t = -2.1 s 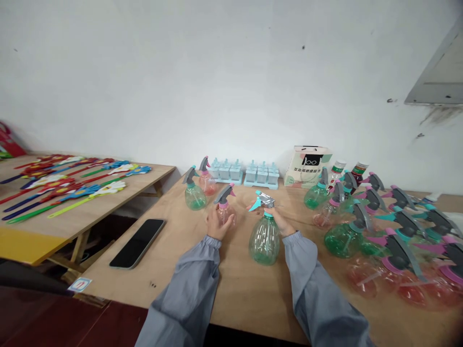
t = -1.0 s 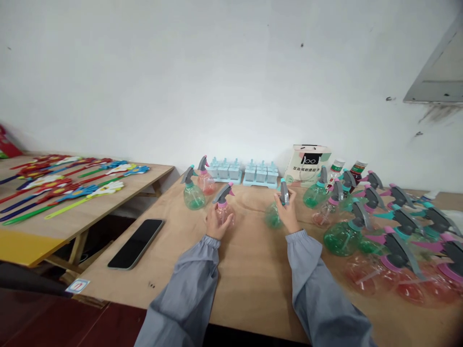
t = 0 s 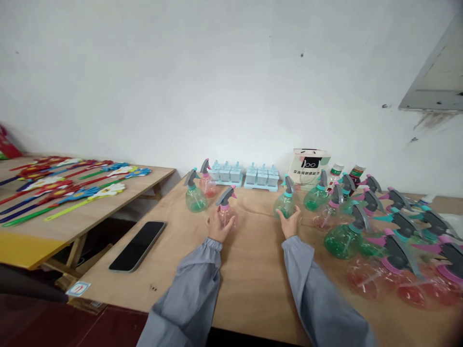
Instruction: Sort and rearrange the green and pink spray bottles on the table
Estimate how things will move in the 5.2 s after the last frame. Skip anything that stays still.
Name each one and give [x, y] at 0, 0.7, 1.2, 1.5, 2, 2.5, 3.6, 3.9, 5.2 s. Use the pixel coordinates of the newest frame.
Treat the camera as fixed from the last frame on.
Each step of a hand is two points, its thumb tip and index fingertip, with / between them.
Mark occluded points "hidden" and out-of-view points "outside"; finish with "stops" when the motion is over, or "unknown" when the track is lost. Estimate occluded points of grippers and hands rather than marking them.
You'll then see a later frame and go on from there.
green spray bottle with teal trigger: [285, 202] [291, 191] stops
pink spray bottle with pink trigger: [225, 211] [234, 215] [260, 227] [265, 228] [273, 237] [270, 238] [270, 238] [272, 240] [274, 232]
green spray bottle with teal trigger: [195, 195] [195, 195] [195, 195] [194, 194] [221, 209] [227, 214] stops
left hand: [231, 216]/[220, 205] [239, 222]/[229, 208] [232, 217]/[221, 206] [198, 195]/[176, 191] [226, 213]/[213, 204] [231, 218]/[218, 208] stops
right hand: [277, 209]/[292, 205] [268, 211]/[279, 203] [254, 217]/[258, 203] [266, 207]/[262, 208] [269, 211]/[258, 209] [266, 212]/[261, 211] [265, 214]/[260, 213] [265, 217]/[261, 218] [270, 210]/[268, 210]

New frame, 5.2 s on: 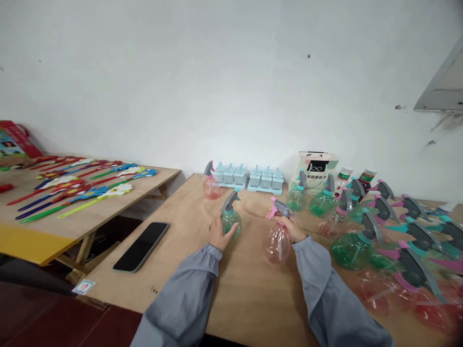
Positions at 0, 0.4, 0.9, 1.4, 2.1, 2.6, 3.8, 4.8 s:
pink spray bottle with pink trigger: [279, 238] [306, 213] stops
green spray bottle with teal trigger: [231, 218] [231, 216] [230, 217] [234, 217] [266, 229] [271, 234] [276, 245] [271, 241]
pink spray bottle with pink trigger: [211, 184] [211, 184] [211, 184] [211, 184] [210, 183] hidden [231, 228] [231, 227]
left hand: [235, 222]/[223, 210] [234, 223]/[223, 211] [235, 223]/[223, 211] [241, 228]/[227, 211] [214, 185]/[201, 177] unknown
right hand: [274, 215]/[272, 215] [299, 199]/[299, 196] [304, 198]/[308, 194] [292, 214]/[308, 199] [265, 226]/[263, 203] [266, 216]/[262, 208] [274, 215]/[262, 213] [271, 213]/[266, 214]

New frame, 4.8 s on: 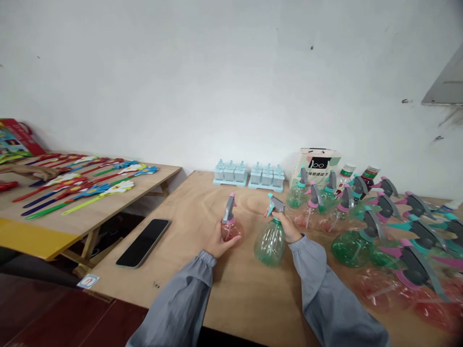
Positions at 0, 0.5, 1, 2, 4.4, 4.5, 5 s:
green spray bottle with teal trigger: [271, 238] [271, 237] [293, 235] [313, 242] stops
pink spray bottle with pink trigger: [231, 225] [231, 225] [231, 225] [235, 233] hidden [262, 252] [261, 254]
left hand: [238, 236]/[230, 219] [238, 236]/[229, 219] [238, 236]/[230, 218] [244, 227]/[235, 198] unknown
right hand: [272, 211]/[266, 212] [272, 210]/[266, 213] [292, 218]/[289, 212] [316, 240]/[320, 233] [314, 242]/[317, 237] stops

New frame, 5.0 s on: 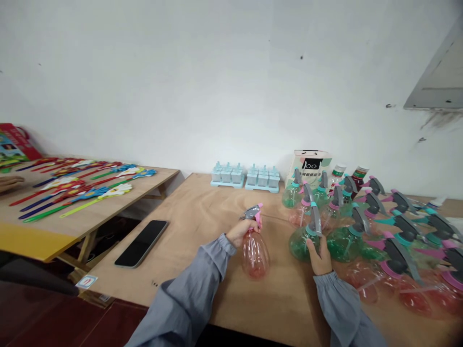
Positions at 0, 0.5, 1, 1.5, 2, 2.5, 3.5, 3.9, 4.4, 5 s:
green spray bottle with teal trigger: [305, 239] [305, 239] [305, 239] [303, 239] [297, 241] [288, 240] [248, 237] [249, 245] [252, 245] [254, 244]
pink spray bottle with pink trigger: [255, 248] [253, 245] [231, 221] [216, 209] [205, 180] stops
left hand: [258, 230]/[261, 224] [256, 228]/[257, 224] [237, 207]/[236, 206] [222, 212]/[213, 203] [212, 185]/[203, 182] [239, 197]/[233, 190] [250, 216]/[259, 208] [257, 223]/[266, 219] [259, 222]/[268, 217] [255, 218]/[258, 216]
right hand: [307, 238]/[311, 234] [307, 239]/[310, 235] [307, 239]/[311, 233] [306, 239]/[309, 232] [296, 247]/[301, 233] [285, 249]/[293, 233] [298, 227]/[318, 214] [292, 219]/[314, 209] stops

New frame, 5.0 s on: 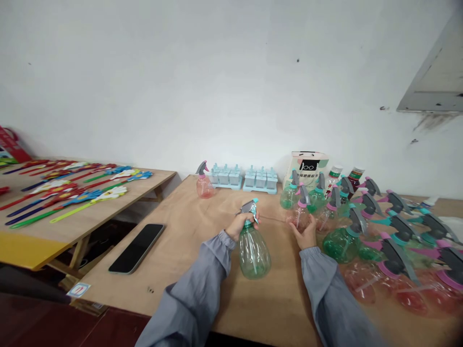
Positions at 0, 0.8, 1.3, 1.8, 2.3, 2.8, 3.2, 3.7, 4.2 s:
pink spray bottle with pink trigger: [300, 214] [300, 213] [299, 214] [299, 214] [300, 214] [298, 215] [276, 224] [258, 237] [244, 246]
green spray bottle with teal trigger: [252, 247] [252, 245] [232, 228] [187, 201] [192, 194] stops
left hand: [254, 220]/[257, 218] [256, 221]/[265, 216] [235, 210]/[239, 203] [190, 187]/[189, 185] [194, 182]/[192, 180] [195, 183]/[174, 176] [242, 222]/[231, 196] [260, 226]/[255, 207] [252, 221]/[254, 213]

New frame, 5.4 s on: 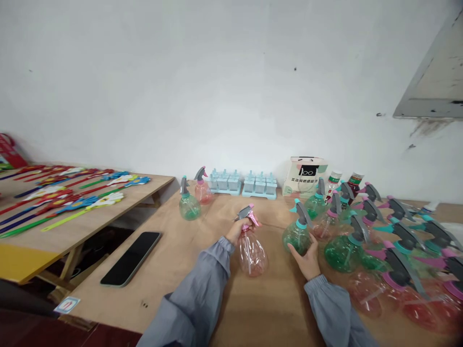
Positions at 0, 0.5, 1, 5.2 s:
green spray bottle with teal trigger: [297, 232] [297, 232] [296, 233] [251, 256]
pink spray bottle with pink trigger: [252, 249] [254, 249] [256, 252] [177, 220]
pink spray bottle with pink trigger: [375, 286] [375, 286] [375, 286] [302, 247]
left hand: [253, 223]/[258, 220] [253, 225]/[256, 223] [255, 226]/[261, 224] [259, 231]/[265, 222]
right hand: [290, 244]/[308, 232] [289, 244]/[307, 233] [289, 244]/[306, 233] [291, 254]/[304, 236]

